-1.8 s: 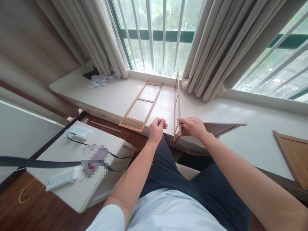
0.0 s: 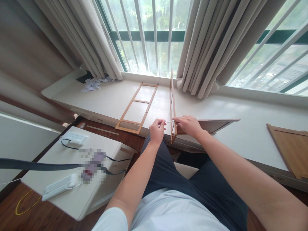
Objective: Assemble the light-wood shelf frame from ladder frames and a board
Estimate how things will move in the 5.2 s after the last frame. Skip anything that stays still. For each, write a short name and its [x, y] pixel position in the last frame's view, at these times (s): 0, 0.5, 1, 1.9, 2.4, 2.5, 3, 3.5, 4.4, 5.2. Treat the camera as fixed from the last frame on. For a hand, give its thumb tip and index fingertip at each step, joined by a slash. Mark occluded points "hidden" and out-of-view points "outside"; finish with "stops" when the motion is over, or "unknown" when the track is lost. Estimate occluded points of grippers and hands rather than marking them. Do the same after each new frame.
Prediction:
left hand: [165, 120]/[165, 122] [165, 123]/[165, 123] [166, 119]/[165, 122] [169, 121]/[167, 120] [167, 121]/[167, 123] [167, 120]/[167, 123] [169, 121]/[168, 121] [168, 120]/[166, 115] [166, 119]/[167, 121] [167, 118]/[168, 121]

